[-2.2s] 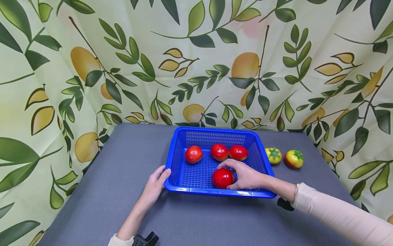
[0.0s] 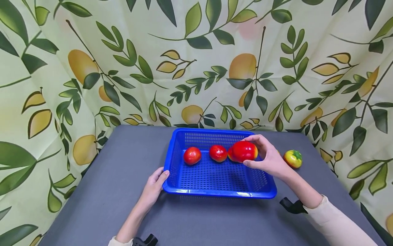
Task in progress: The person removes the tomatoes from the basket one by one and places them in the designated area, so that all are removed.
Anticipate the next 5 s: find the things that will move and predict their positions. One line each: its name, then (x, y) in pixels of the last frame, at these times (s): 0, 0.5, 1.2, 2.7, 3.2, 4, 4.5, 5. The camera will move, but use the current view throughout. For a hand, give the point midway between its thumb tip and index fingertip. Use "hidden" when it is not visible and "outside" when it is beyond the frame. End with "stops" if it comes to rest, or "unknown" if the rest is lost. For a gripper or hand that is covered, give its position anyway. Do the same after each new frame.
red and yellow tomato: (244, 152) (253, 155) (272, 153) (316, 157) (313, 162) (309, 158) stops
right hand: (247, 152) (255, 154) (278, 153) (319, 157) (318, 162) stops

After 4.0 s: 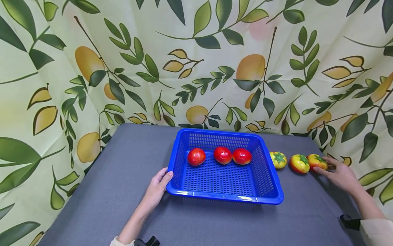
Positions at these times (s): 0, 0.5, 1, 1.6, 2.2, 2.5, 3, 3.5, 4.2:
right hand: (323, 165) (324, 166) (324, 166) (325, 165) (327, 165) (328, 166) (329, 166) (330, 161) (306, 153)

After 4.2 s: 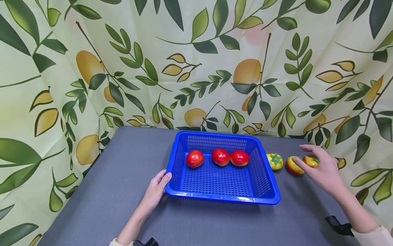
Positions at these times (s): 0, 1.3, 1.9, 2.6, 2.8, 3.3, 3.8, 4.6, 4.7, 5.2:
right hand: (302, 154) (226, 142) (202, 149) (198, 153) (198, 156) (195, 160) (193, 162) (196, 164) stops

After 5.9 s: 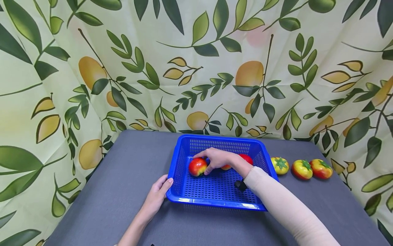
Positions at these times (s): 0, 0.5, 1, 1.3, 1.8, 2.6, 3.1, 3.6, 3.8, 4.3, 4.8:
red and yellow tomato: (198, 167) (199, 165) (210, 153) (222, 147) (243, 150) (304, 166) (298, 182) (294, 185) (295, 190) (293, 191) (291, 188)
right hand: (200, 168) (202, 166) (211, 154) (223, 149) (245, 150) (312, 168) (307, 182) (301, 184) (303, 186) (301, 186) (297, 184)

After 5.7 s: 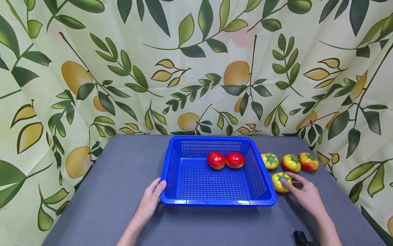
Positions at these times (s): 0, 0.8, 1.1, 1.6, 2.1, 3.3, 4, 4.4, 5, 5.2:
right hand: (288, 178) (289, 176) (291, 176) (293, 175) (295, 174) (290, 169) (239, 183) (235, 174) (215, 147) (213, 152)

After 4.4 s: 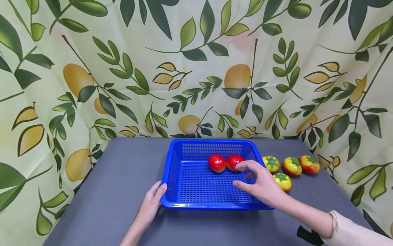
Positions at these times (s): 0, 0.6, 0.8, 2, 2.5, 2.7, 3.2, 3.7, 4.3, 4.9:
red and yellow tomato: (217, 163) (217, 163) (217, 163) (212, 167) (209, 169) (209, 169) (209, 169) (210, 169) (207, 174) (206, 175)
right hand: (236, 177) (216, 149) (214, 154) (213, 164) (209, 165) (208, 166) (209, 167) (209, 166) (207, 170) (207, 173)

